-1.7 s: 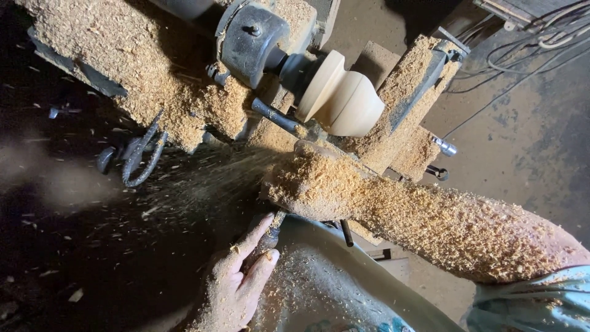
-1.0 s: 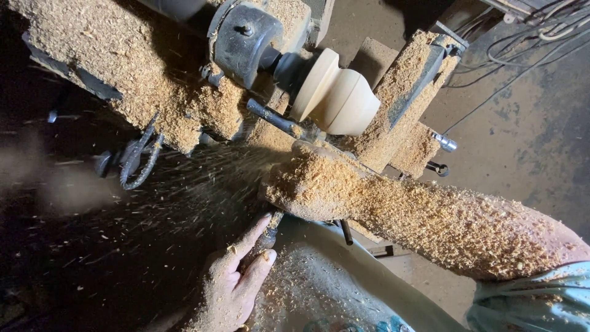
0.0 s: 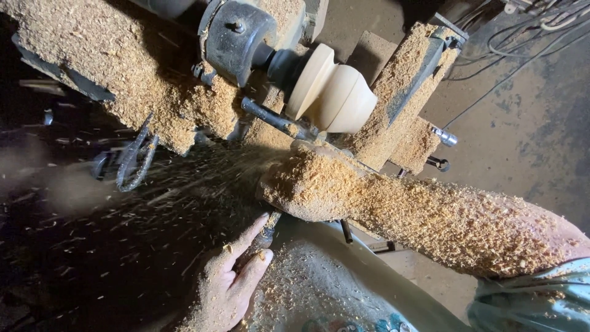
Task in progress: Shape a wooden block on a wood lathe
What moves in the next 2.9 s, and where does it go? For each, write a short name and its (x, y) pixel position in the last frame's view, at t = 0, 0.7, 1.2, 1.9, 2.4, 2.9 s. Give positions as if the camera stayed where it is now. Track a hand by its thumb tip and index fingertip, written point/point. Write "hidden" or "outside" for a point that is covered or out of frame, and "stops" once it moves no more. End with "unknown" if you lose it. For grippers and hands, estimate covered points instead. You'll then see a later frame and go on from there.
narrow turning chisel with dark round handle: (280, 205) (279, 204) (274, 209) (273, 213) stops
left hand: (264, 253)/(267, 216) (261, 253)/(266, 218) (259, 257)/(267, 219) (255, 263)/(262, 224) (250, 265)/(260, 227) (252, 268)/(262, 228)
right hand: (321, 164)/(312, 159) (313, 166)/(292, 155) (312, 180)/(300, 170) (308, 178)/(290, 167) (302, 180)/(287, 177) (293, 183)/(295, 174)

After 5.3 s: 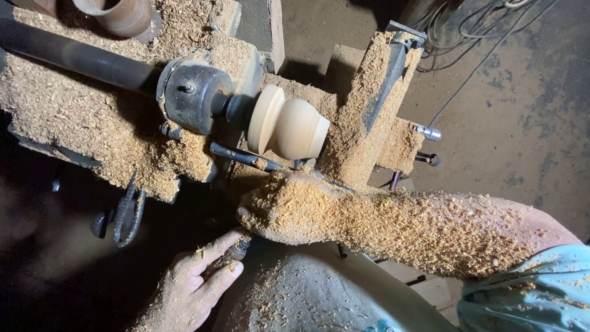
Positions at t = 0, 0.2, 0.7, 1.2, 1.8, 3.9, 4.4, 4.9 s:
narrow turning chisel with dark round handle: (257, 224) (254, 226) (246, 227) (235, 230) (245, 229) (217, 242) (189, 264) (201, 266)
left hand: (235, 267)/(243, 234) (234, 267)/(242, 235) (231, 271)/(241, 236) (227, 275)/(236, 236) (228, 272)/(237, 238) (232, 281)/(231, 242) (216, 293)/(220, 256) (217, 299)/(215, 264)
right hand: (259, 201)/(251, 195) (258, 197)/(248, 183) (245, 213)/(231, 206) (231, 214)/(219, 206) (255, 197)/(235, 189) (214, 219)/(207, 221) (215, 219)/(234, 217) (241, 199)/(224, 192)

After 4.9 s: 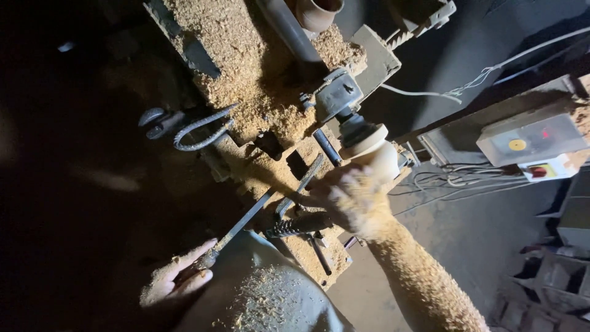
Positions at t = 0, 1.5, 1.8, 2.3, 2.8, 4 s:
narrow turning chisel with dark round handle: (234, 231) (282, 195) (293, 182) (302, 183) stops
left hand: (205, 273)/(213, 240) (266, 224)/(268, 203) (290, 195)/(292, 181) (276, 207)/(279, 189) (252, 177)/(242, 174) (259, 165)/(257, 171)
right hand: (308, 192)/(314, 180) (382, 230)/(378, 237) (378, 230)/(382, 240) (385, 228)/(387, 241) (382, 228)/(381, 236) (382, 219)/(382, 232)

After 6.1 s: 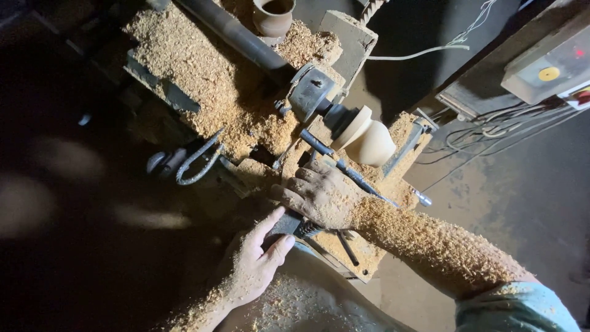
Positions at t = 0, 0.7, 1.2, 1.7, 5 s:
wide flat steel chisel: (293, 216) (296, 206) (294, 209) (291, 218) (281, 235)
left hand: (289, 240)/(283, 209) (293, 227)/(284, 205) (290, 232)/(283, 208) (288, 235)/(277, 217) (276, 248)/(273, 222)
right hand: (321, 176)/(299, 167) (331, 158)/(334, 166) (326, 175)/(280, 188) (344, 173)/(324, 181) (301, 212)/(287, 205)

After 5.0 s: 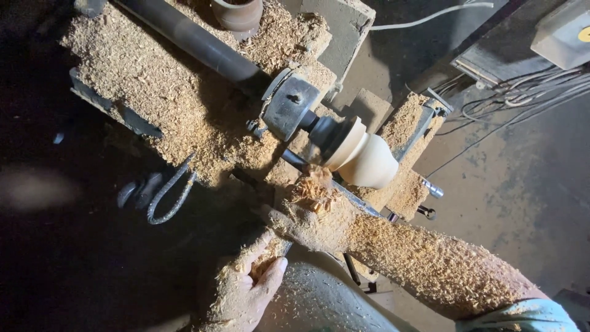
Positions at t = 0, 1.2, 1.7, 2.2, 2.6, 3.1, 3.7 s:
wide flat steel chisel: (288, 236) (286, 248) (286, 248) (287, 249) (287, 247) stops
left hand: (281, 264)/(275, 233) (274, 277)/(271, 240) (279, 274)/(268, 241) (283, 275)/(271, 242) (245, 279)/(265, 270) (271, 281)/(262, 256) (245, 277)/(271, 270)
right hand: (308, 204)/(292, 197) (307, 155)/(327, 177) (345, 206)/(269, 209) (330, 210)/(308, 225) (319, 219)/(296, 232) (304, 228)/(277, 208) (331, 213)/(299, 210)

